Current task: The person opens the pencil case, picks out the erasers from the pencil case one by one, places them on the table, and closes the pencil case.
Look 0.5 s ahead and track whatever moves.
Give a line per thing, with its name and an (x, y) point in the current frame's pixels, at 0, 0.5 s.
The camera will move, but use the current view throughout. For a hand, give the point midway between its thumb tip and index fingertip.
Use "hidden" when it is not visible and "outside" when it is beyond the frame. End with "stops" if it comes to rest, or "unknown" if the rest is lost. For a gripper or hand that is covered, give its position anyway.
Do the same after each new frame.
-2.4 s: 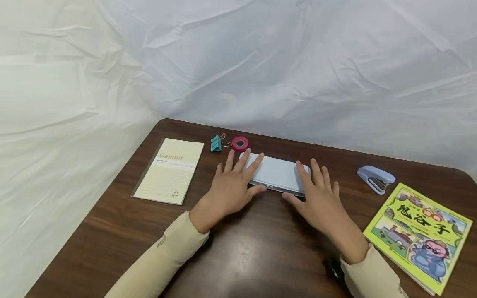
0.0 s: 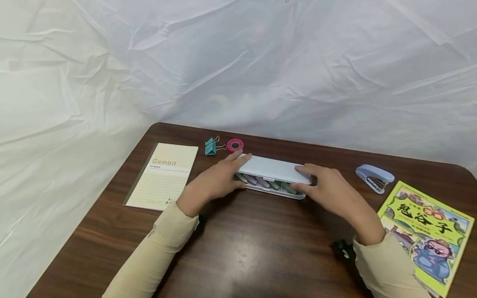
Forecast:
left hand: (250, 169) (242, 164)

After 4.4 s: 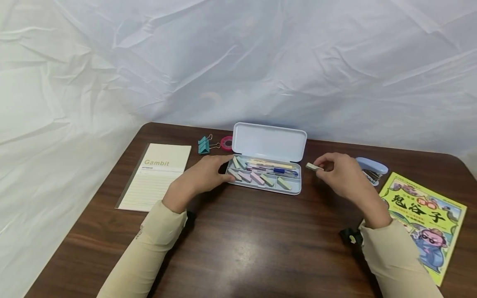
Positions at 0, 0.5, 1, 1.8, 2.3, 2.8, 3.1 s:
pale green eraser: (284, 184) (284, 184) (284, 184) (284, 184) (284, 184) (285, 181) (308, 170)
right hand: (319, 170) (325, 170) (324, 172) (312, 172) (285, 183) (289, 181) (313, 172)

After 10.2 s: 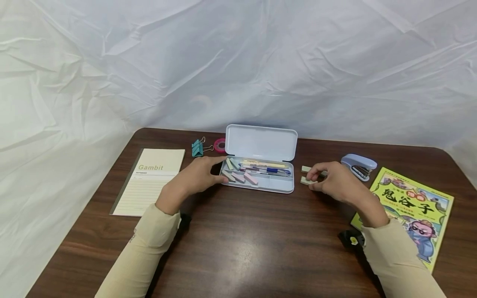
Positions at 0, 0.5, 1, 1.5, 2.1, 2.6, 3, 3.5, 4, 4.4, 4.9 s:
pink eraser: (251, 179) (251, 179) (251, 179) (250, 178) (251, 178) (256, 175) (269, 176) (295, 176) (330, 180) stops
right hand: (312, 186) (296, 181) (263, 179) (253, 180) (255, 180) (262, 181) (272, 180) (299, 179) (337, 181) (339, 184) (339, 186)

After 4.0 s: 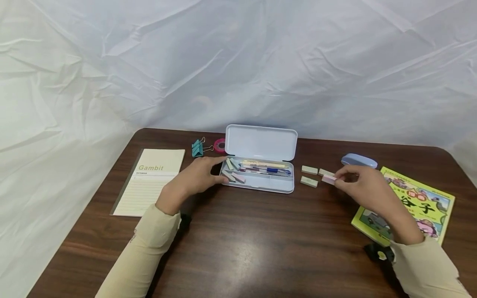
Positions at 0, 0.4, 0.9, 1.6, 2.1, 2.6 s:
right hand: (337, 181) (339, 184) (340, 186) (336, 194) (335, 194) (323, 186)

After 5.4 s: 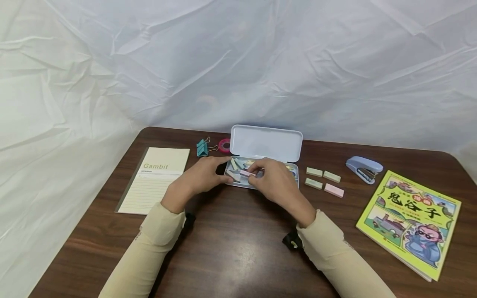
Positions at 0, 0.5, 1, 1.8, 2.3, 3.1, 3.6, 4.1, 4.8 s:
lavender eraser: (247, 174) (253, 174) (272, 179) (310, 187) (311, 191) (309, 195) stops
right hand: (250, 178) (258, 177) (277, 182) (316, 189) (317, 194) (315, 199) (315, 200) (313, 199) (263, 178)

